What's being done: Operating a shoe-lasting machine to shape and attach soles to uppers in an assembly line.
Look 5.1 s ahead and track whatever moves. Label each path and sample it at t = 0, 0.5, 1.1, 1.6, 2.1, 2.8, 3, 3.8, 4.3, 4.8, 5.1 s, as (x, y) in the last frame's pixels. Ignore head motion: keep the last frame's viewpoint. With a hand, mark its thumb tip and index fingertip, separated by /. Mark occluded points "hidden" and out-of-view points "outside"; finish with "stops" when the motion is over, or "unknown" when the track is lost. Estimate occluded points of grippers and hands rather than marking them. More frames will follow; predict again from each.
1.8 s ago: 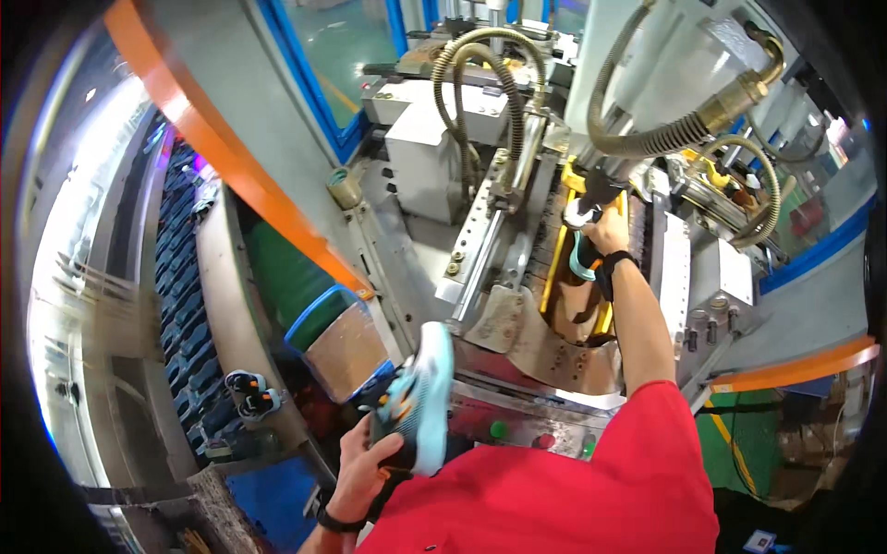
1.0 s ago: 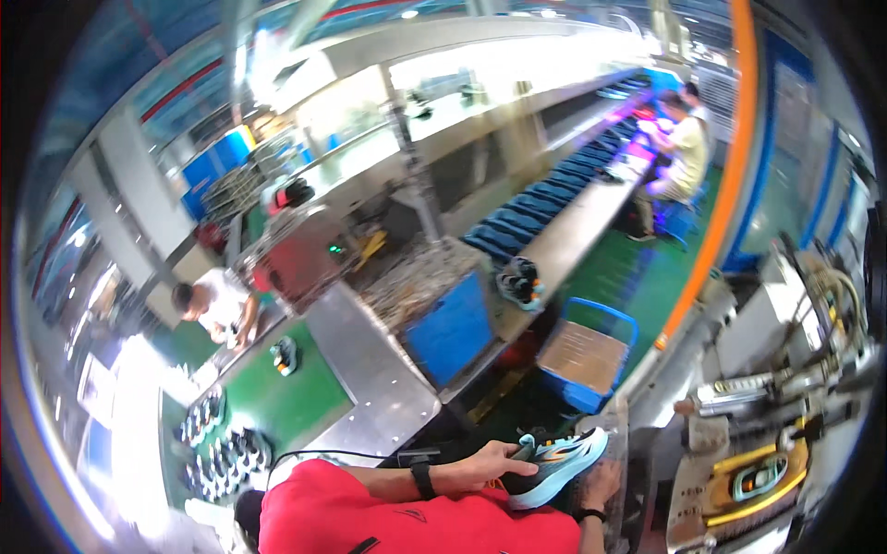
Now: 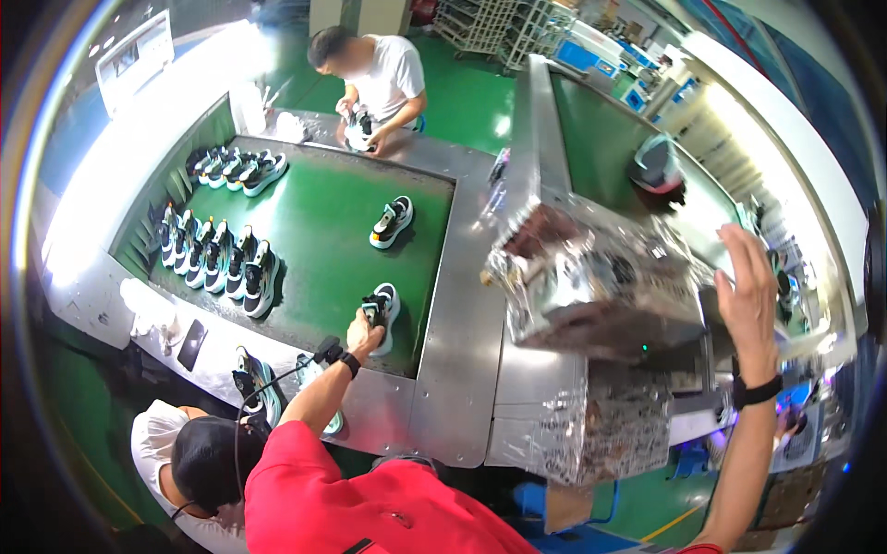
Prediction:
black and aqua sneaker: (380, 317) (362, 299) stops
black and aqua sneaker: hidden hidden hidden hidden hidden outside outside outside outside (443, 344) (414, 241)
black and aqua sneaker: (657, 169) (632, 157) (688, 449) outside outside hidden hidden outside hidden hidden hidden
left hand: (382, 327)/(368, 316) (429, 397)/(428, 384) (623, 449)/(612, 480) outside outside outside outside outside (474, 538)/(465, 534) (438, 342)/(432, 344) (414, 252)/(405, 244)
right hand: (728, 277)/(726, 237) (645, 160)/(642, 138) (755, 441)/(753, 436) outside outside unknown

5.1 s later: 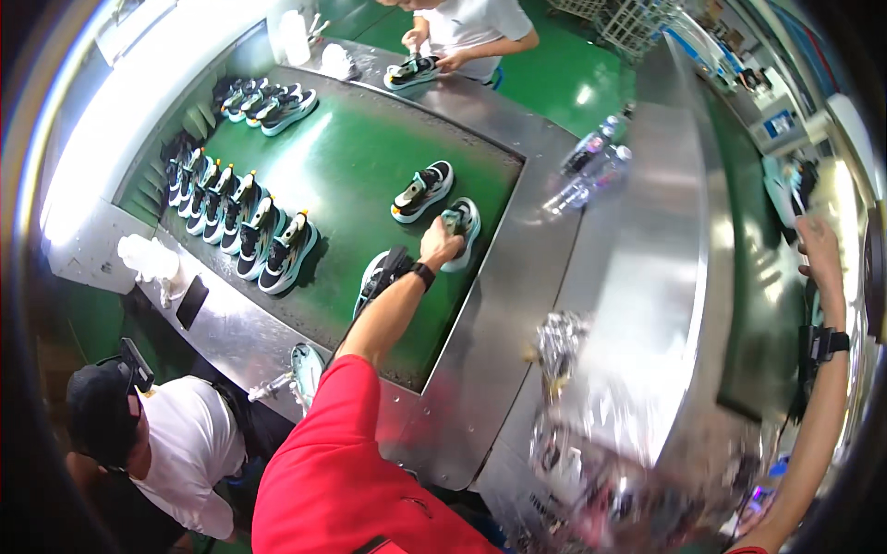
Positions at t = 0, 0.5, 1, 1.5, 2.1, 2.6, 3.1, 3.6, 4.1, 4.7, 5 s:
black and aqua sneaker: (459, 233) (461, 210) stops
black and aqua sneaker: hidden hidden hidden hidden outside outside outside outside (421, 462) (418, 290) (403, 279)
black and aqua sneaker: (786, 191) (785, 219) outside outside outside outside outside outside hidden hidden hidden
black and aqua sneaker: hidden hidden (809, 366) (809, 366) (809, 366) (809, 366) (809, 366) (809, 366) (809, 366) (815, 338) (818, 332)
left hand: (457, 242)/(449, 228) (474, 450)/(477, 441) outside outside outside outside outside outside (412, 459)/(405, 450) (404, 324)/(389, 302) (437, 317)/(433, 295)
right hand: (801, 222)/(811, 217) (798, 226)/(809, 201) outside outside outside unknown

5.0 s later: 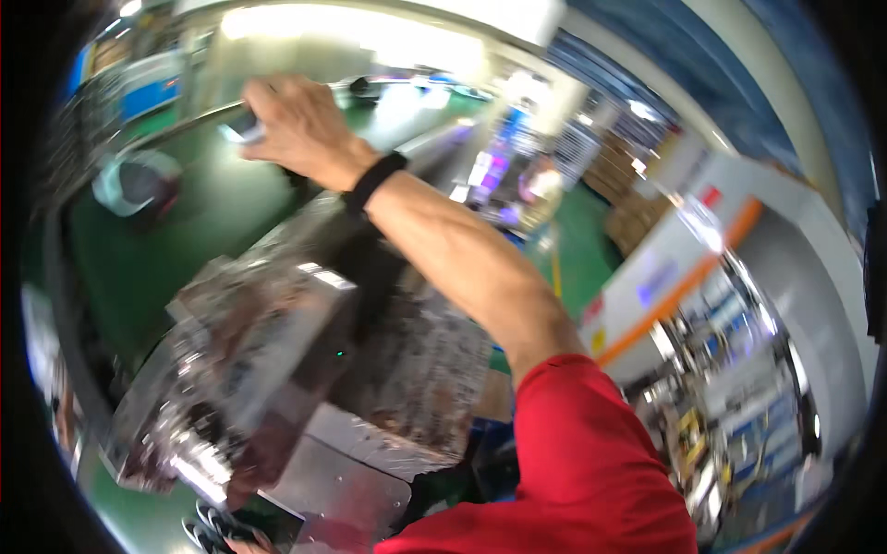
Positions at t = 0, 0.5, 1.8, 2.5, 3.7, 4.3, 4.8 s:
black and aqua sneaker: hidden hidden (680, 484) (631, 499) outside (162, 479) hidden
black and aqua sneaker: (263, 138) (482, 403) outside (665, 486) hidden hidden hidden
black and aqua sneaker: (136, 183) (136, 183) (136, 183) (136, 183) (136, 183) (106, 212) (87, 217)
left hand: (249, 527)/(231, 524) (437, 422)/(468, 436) (661, 502)/(657, 483) (653, 494)/(639, 489) outside (172, 487)/(163, 485) (380, 546)/(392, 547)
right hand: (245, 147)/(256, 105) (549, 354)/(540, 349) outside (682, 477)/(684, 482) (595, 419)/(594, 413) (153, 183)/(172, 144) (157, 213)/(125, 129)

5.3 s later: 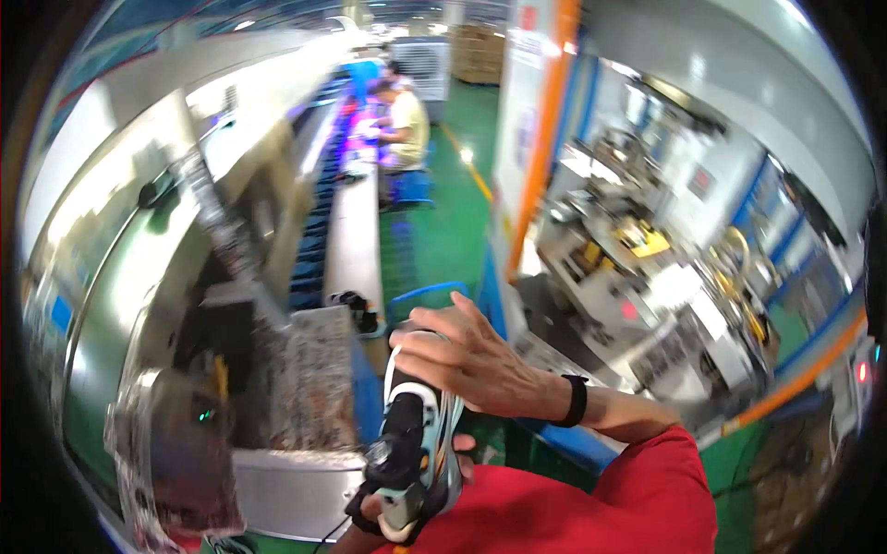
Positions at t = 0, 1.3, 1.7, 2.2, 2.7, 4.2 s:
black and aqua sneaker: hidden (693, 309) (697, 297) (588, 346) (548, 470) (211, 543)
black and aqua sneaker: (416, 443) (751, 426) (709, 323) (676, 309) (683, 310) hidden
black and aqua sneaker: (135, 253) (135, 253) (135, 253) (135, 253) (135, 253) (59, 364)
left hand: (381, 459)/(458, 433) (681, 328)/(673, 318) (661, 332)/(656, 330) (564, 393)/(556, 387) (526, 490)/(523, 489) (280, 539)/(279, 536)
right hand: (443, 378)/(416, 356) (761, 427)/(771, 422) (714, 311)/(720, 312) (679, 305)/(685, 299) (588, 392)/(587, 387) (84, 307)/(74, 278)

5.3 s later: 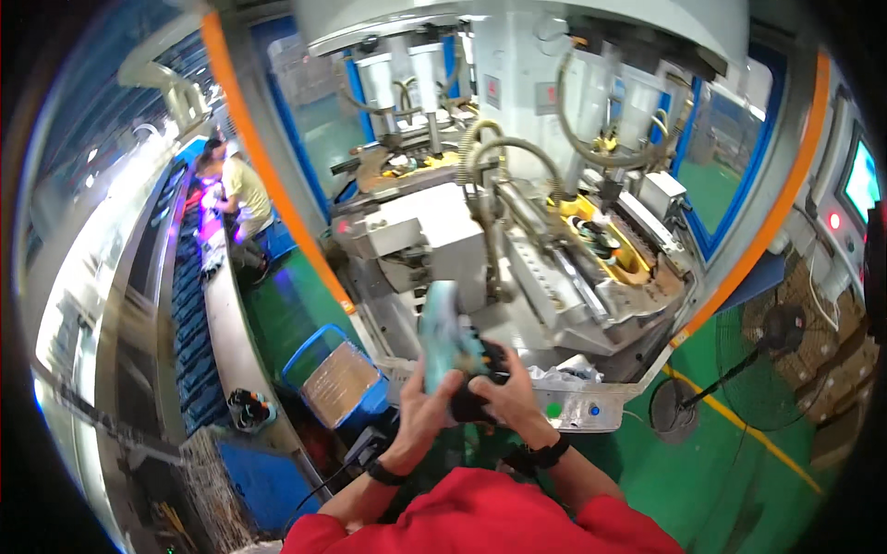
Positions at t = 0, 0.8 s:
black and aqua sneaker: (596, 238) (522, 235)
black and aqua sneaker: (457, 353) (661, 308)
left hand: (448, 378)/(439, 357) (526, 259)/(512, 249)
right hand: (472, 386)/(483, 344) (663, 310)/(680, 297)

